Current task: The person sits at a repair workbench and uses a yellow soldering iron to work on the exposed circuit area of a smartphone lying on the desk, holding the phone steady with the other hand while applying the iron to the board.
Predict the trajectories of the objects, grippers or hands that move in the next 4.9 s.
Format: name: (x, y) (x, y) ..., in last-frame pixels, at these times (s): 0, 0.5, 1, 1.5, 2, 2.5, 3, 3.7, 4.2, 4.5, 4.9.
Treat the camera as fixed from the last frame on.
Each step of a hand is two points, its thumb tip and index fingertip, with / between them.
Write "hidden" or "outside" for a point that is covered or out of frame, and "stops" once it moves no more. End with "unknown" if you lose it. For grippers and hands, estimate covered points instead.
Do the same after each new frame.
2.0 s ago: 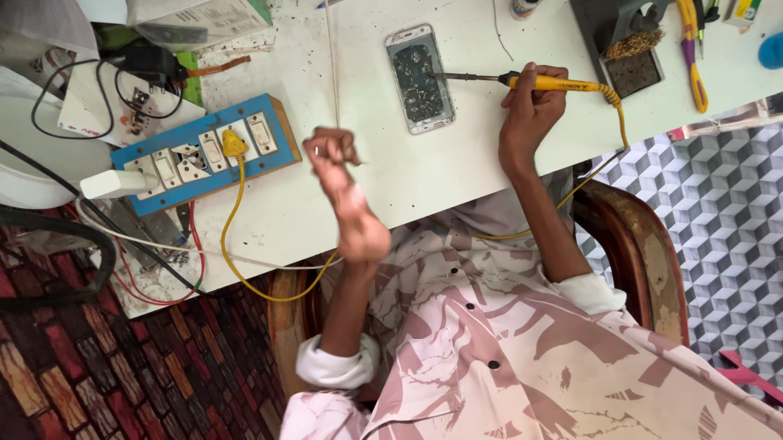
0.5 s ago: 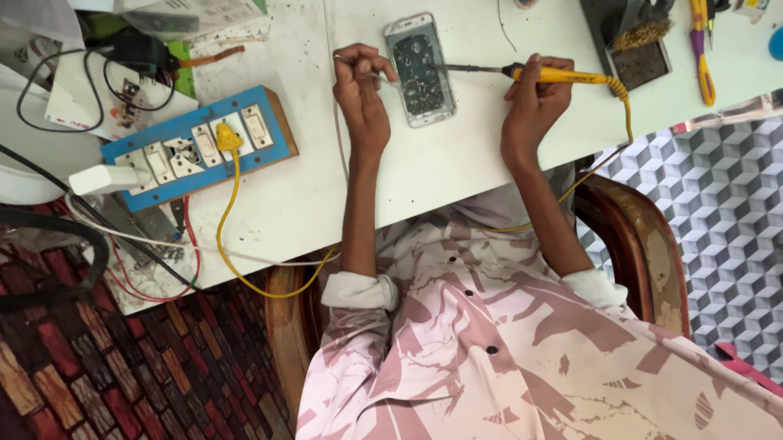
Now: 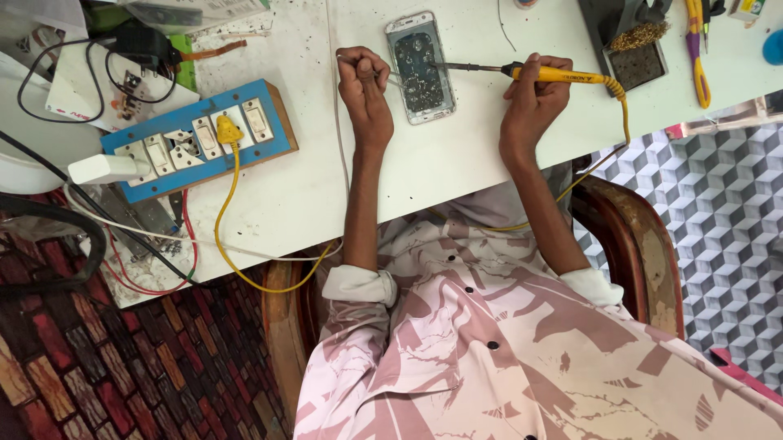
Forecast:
thin metal tweezers: (372, 72) (374, 74) (376, 73) (377, 72) (372, 70) (395, 69) (369, 66) (379, 72) stops
left hand: (362, 59)/(376, 65) (366, 61)/(375, 46) (381, 62)/(354, 32) (384, 65)/(360, 40) (375, 60)/(353, 36) (395, 60)/(375, 30) (379, 61)/(354, 35) (388, 64)/(369, 43) stops

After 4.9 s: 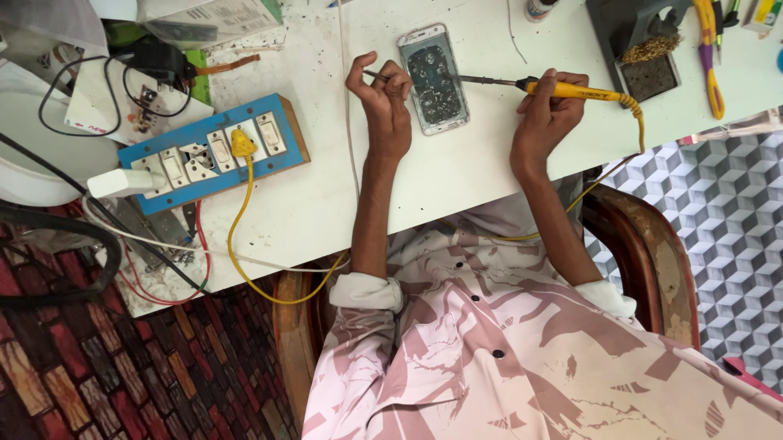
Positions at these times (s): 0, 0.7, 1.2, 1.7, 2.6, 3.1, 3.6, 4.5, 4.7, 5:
yellow soldering iron: (544, 87) (542, 85) (542, 84) (544, 82) (544, 82) (543, 83) (557, 69) (545, 73) stops
left hand: (395, 74)/(381, 56) (389, 74)/(373, 55) (389, 71)/(373, 54) (398, 73)/(382, 54) (395, 75)/(388, 64) (396, 73)/(385, 69) (393, 72)/(380, 77) (389, 78)/(366, 55) (391, 75)/(373, 54) (393, 75)/(373, 53)
right hand: (552, 70)/(548, 82) (549, 69)/(544, 82) (550, 67)/(544, 80) (553, 64)/(548, 78) (553, 65)/(549, 78) (553, 64)/(547, 78) (579, 55)/(558, 64) (554, 55)/(547, 71) stops

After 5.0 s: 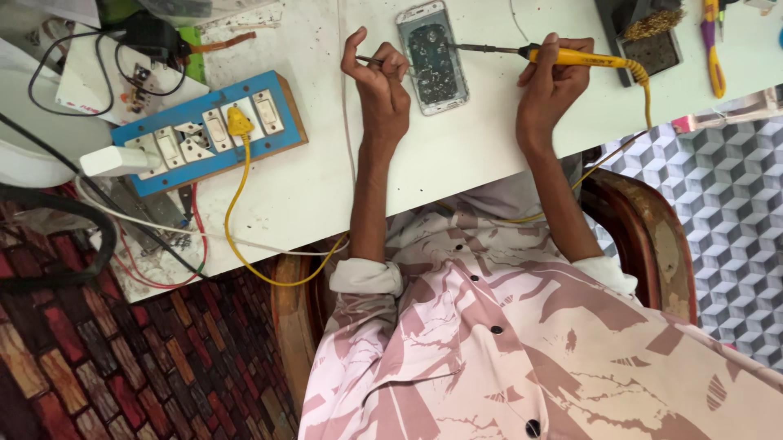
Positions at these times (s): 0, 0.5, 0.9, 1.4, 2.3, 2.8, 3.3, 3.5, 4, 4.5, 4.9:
left hand: (391, 58)/(371, 35) (394, 57)/(376, 33) (393, 57)/(380, 37) (389, 55)/(381, 45) (387, 48)/(378, 42) (388, 50)/(373, 39) (386, 51)/(372, 45) (386, 50)/(374, 46) (384, 48)/(370, 43) (380, 54)/(369, 50) (382, 53)/(372, 51)

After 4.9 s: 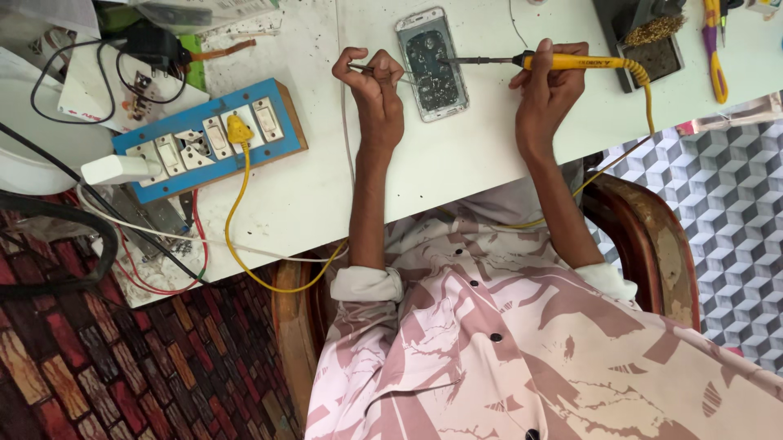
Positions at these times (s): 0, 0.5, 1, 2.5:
yellow soldering iron: (541, 61) (544, 60) (543, 56) (555, 54)
right hand: (548, 44)/(543, 58) (555, 44)/(547, 59) (553, 43)/(546, 58) (571, 42)/(560, 53)

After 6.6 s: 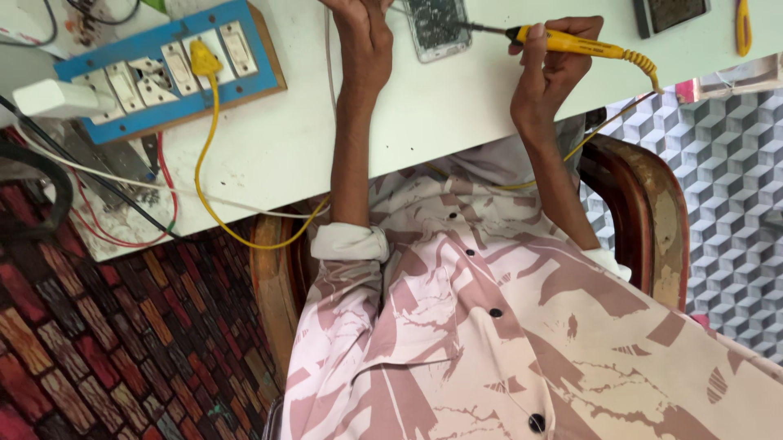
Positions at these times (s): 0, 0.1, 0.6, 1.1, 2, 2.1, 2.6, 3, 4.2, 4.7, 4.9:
thin metal tweezers: (391, 7) (383, 2) (370, 0) (376, 3) stops
right hand: (535, 29)/(546, 31) (537, 25)/(546, 29) (547, 17)/(552, 24) (567, 14)/(558, 31) (561, 10)/(556, 31) (560, 10)/(556, 32) (561, 9)/(557, 31) (555, 5)/(553, 27) stops

